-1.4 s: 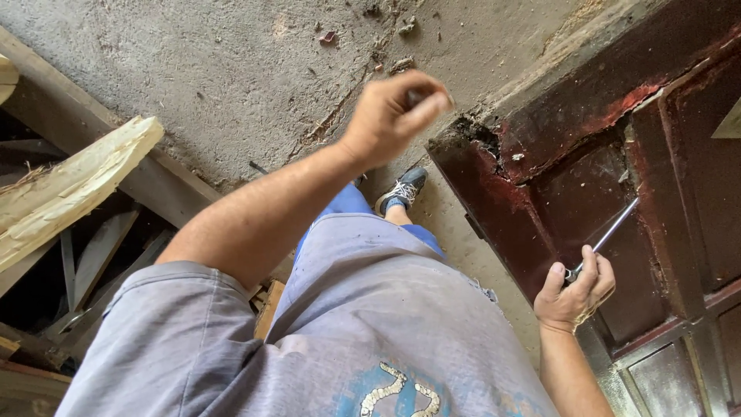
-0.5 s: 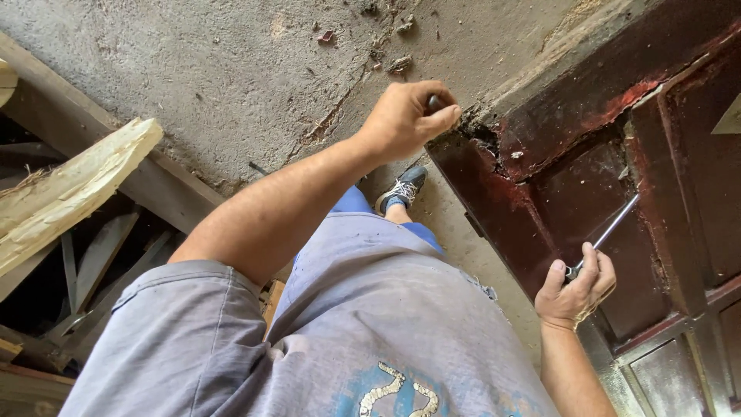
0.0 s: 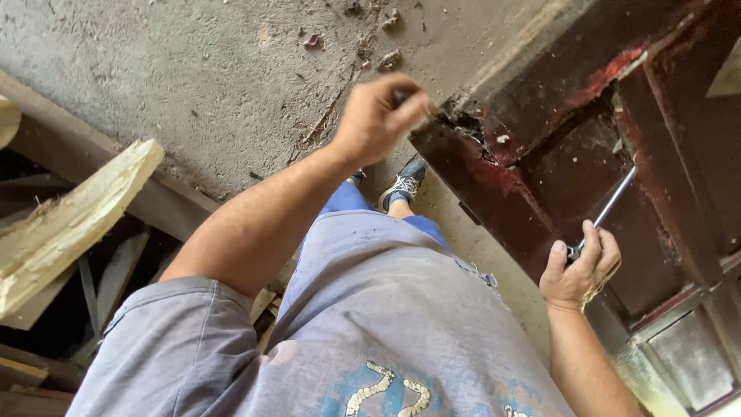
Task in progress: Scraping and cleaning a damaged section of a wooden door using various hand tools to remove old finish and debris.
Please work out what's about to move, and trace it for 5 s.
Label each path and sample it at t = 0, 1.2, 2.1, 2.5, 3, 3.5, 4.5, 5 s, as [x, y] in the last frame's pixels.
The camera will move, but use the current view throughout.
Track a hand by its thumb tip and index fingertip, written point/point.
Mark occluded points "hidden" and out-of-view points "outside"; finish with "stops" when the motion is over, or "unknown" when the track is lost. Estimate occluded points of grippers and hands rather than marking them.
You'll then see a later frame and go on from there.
small dark-handled scraping tool: [402, 98] [478, 129] [482, 142] [500, 141] [480, 118] [493, 130] [476, 159] [485, 190]
long steel screwdriver with black handle: [603, 214] [619, 216] stops
left hand: [426, 96]/[427, 102] [496, 138]/[488, 130] [501, 147]/[488, 141] [513, 138]/[504, 147] [503, 126]/[484, 131] [511, 132]/[494, 140] [491, 165]/[504, 145] [486, 192]/[509, 170]
right hand: [562, 244]/[587, 224] [578, 245]/[596, 228] stops

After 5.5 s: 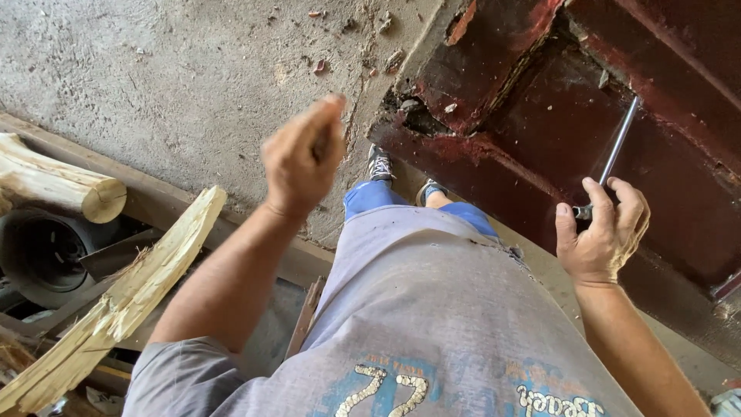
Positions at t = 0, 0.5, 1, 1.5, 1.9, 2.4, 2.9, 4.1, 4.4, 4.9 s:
small dark-handled scraping tool: [323, 139] [376, 133] [385, 121] [367, 110] [307, 77] [319, 80] [415, 132] [417, 132] [360, 106] [371, 111]
left hand: [340, 124]/[342, 110] [394, 128]/[395, 120] [401, 119]/[400, 117] [380, 107]/[385, 115] [318, 66]/[319, 71] [331, 67]/[329, 74] [435, 140]/[433, 129] [431, 134]/[430, 130] [378, 99]/[376, 111] [390, 111]/[390, 116]

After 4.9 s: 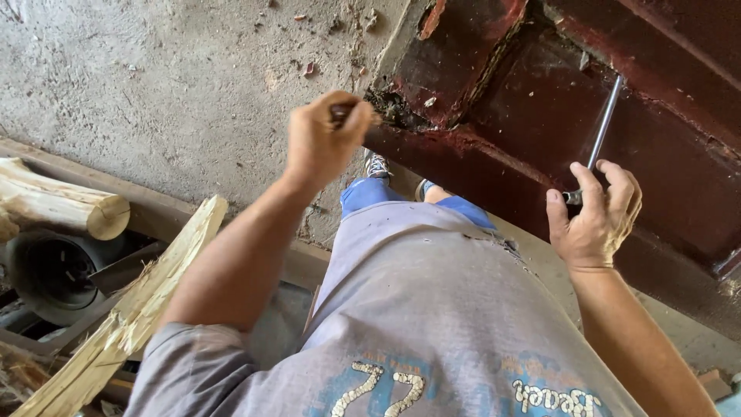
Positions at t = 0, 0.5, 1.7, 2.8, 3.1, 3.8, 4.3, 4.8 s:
small dark-handled scraping tool: [350, 114] [337, 109] [412, 175] [388, 182] [384, 180] [380, 164] [401, 196] [379, 168]
left hand: [368, 112]/[369, 117] [355, 110]/[359, 114] [417, 195]/[416, 155] [392, 187]/[400, 163] [392, 175]/[393, 144] [391, 169]/[389, 148] [410, 202]/[415, 181] [395, 164]/[396, 145]

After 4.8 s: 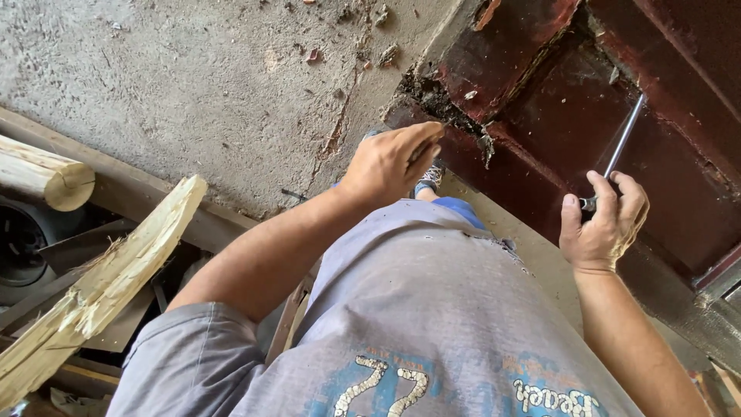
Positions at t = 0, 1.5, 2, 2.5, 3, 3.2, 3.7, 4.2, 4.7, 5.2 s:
small dark-handled scraping tool: [419, 151] [347, 145] [407, 118] [416, 108] [429, 97] [441, 105] [455, 110] [449, 104] [456, 142] [374, 102]
left hand: [437, 149]/[441, 130] [363, 145]/[370, 133] [428, 117]/[425, 115] [431, 106]/[424, 108] [445, 94]/[432, 93] [461, 100]/[446, 98] [476, 109]/[459, 102] [468, 102]/[451, 102] [485, 142]/[485, 136] [402, 100]/[400, 90]

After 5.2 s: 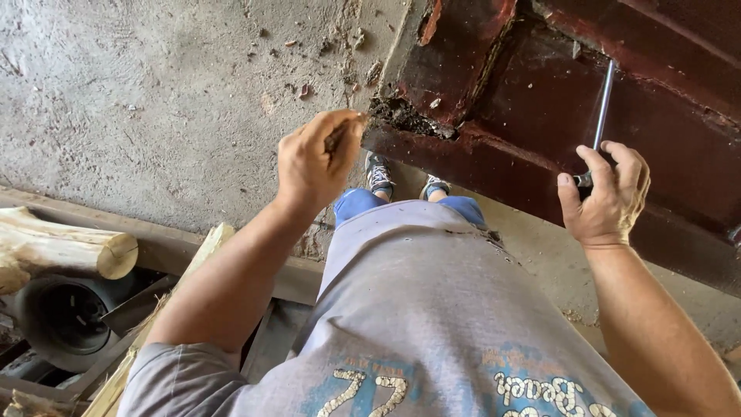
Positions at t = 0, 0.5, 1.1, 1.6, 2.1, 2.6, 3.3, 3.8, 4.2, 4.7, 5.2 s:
small dark-handled scraping tool: [339, 136] [410, 153] [407, 153] [348, 109] [340, 100] [363, 112] [422, 123] [373, 124] [327, 104] [377, 135] [333, 134]
left hand: [364, 128]/[361, 118] [424, 144]/[427, 136] [427, 149]/[427, 142] [369, 107]/[362, 102] [352, 97]/[348, 94] [380, 109]/[375, 102] [439, 125]/[435, 122] [398, 122]/[395, 120] [341, 98]/[341, 95] [396, 132]/[395, 116] [349, 125]/[351, 119]

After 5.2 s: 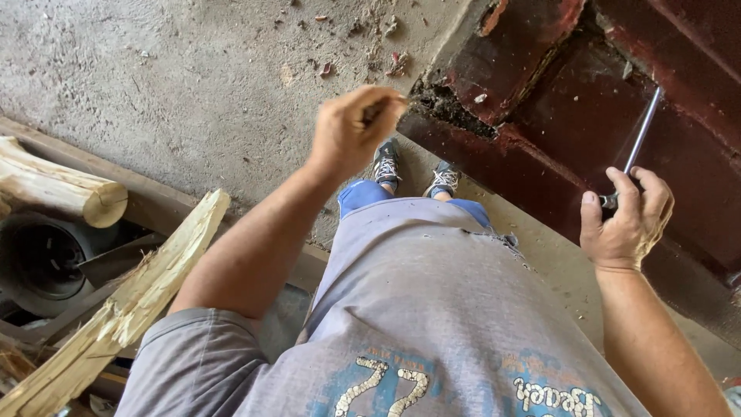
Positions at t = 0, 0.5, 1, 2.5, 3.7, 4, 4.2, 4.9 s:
small dark-handled scraping tool: [376, 111] [363, 79] [368, 80] [378, 88] [357, 70] [378, 101] [420, 146] [425, 140]
long steel screwdriver with black handle: [634, 149] [634, 148] [634, 147] [633, 148] [619, 151] [617, 151] [622, 150] [628, 146]
left hand: [396, 105]/[397, 100] [380, 76]/[380, 78] [385, 80]/[385, 88] [394, 84]/[396, 86] [376, 70]/[375, 75] [401, 98]/[404, 107] [434, 138]/[439, 124] [447, 136]/[446, 136]

